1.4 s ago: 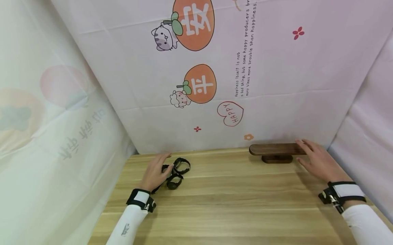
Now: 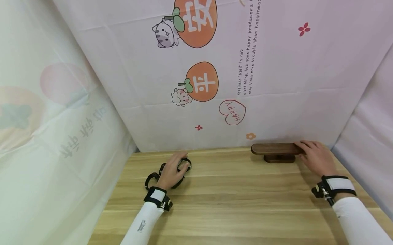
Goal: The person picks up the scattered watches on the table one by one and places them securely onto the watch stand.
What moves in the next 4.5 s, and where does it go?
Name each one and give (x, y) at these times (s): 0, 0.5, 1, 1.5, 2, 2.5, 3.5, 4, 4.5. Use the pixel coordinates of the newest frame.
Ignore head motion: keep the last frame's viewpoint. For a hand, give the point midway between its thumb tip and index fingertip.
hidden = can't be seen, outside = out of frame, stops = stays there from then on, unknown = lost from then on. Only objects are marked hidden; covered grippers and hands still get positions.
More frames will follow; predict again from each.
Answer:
wooden watch stand: (281, 151) (278, 151) (274, 152) (269, 153) (263, 154) (257, 155) (248, 158) (244, 159) (238, 161)
left hand: (193, 158) (195, 160) (196, 162) (199, 163) (200, 164) (201, 164) (206, 164) stops
right hand: (302, 149) (299, 150) (294, 150) (289, 152) (283, 152) (277, 154) (268, 156) (264, 157) (258, 160)

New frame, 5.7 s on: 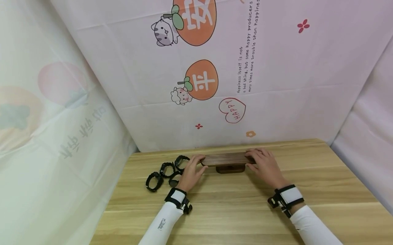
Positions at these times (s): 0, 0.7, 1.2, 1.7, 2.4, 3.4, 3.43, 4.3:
left hand: (211, 162) (208, 162) (206, 161) (205, 160) (198, 164) (185, 179) (185, 180) (188, 182)
right hand: (250, 160) (254, 159) (254, 158) (251, 157) (252, 158) (252, 171) (251, 171) (242, 178)

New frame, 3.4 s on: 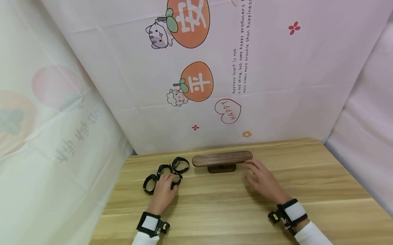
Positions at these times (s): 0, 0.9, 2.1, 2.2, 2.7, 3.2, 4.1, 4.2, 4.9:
black round-faced watch: (176, 180) (178, 181) (199, 185) (201, 185) (209, 186) (216, 189) (219, 186) stops
left hand: (182, 181) (185, 183) (206, 183) (208, 182) (216, 183) (222, 184) (220, 187) stops
right hand: (247, 171) (238, 178) (228, 184) (227, 186) (221, 189) (221, 189) (225, 186) stops

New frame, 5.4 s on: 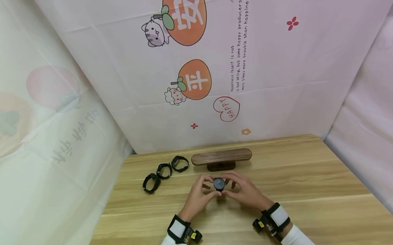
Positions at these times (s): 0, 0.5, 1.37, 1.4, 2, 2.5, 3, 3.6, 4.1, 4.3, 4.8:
black round-faced watch: (219, 184) (219, 185) (216, 183) (216, 183) (213, 183) (208, 181) (201, 176) (192, 170) (189, 166) (189, 165) (190, 161)
left hand: (221, 187) (224, 185) (220, 184) (220, 184) (217, 183) (213, 180) (206, 175) (197, 169) (194, 165) (194, 164) (194, 161)
right hand: (224, 186) (225, 185) (241, 163) (242, 161) (251, 155) stops

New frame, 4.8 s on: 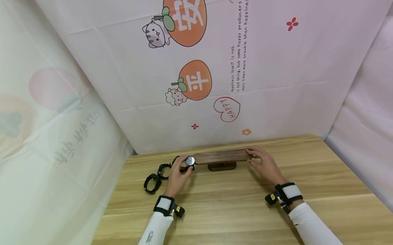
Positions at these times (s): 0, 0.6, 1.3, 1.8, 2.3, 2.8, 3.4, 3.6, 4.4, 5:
black round-faced watch: (190, 161) (192, 160) (193, 160) (194, 160) (195, 159) (196, 160) (197, 160) (197, 159) (204, 159) (206, 158)
left hand: (195, 161) (196, 159) (198, 159) (198, 159) (199, 159) (200, 159) (202, 159) (203, 159) (209, 159) (210, 158)

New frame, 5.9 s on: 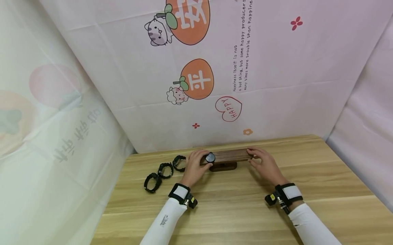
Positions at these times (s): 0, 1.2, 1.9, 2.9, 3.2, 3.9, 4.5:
left hand: (215, 158) (220, 157) (221, 157) (221, 158) (218, 158) (211, 164) (198, 168)
right hand: (252, 155) (252, 156) (252, 155) (252, 156) (252, 156) (251, 158) (251, 166)

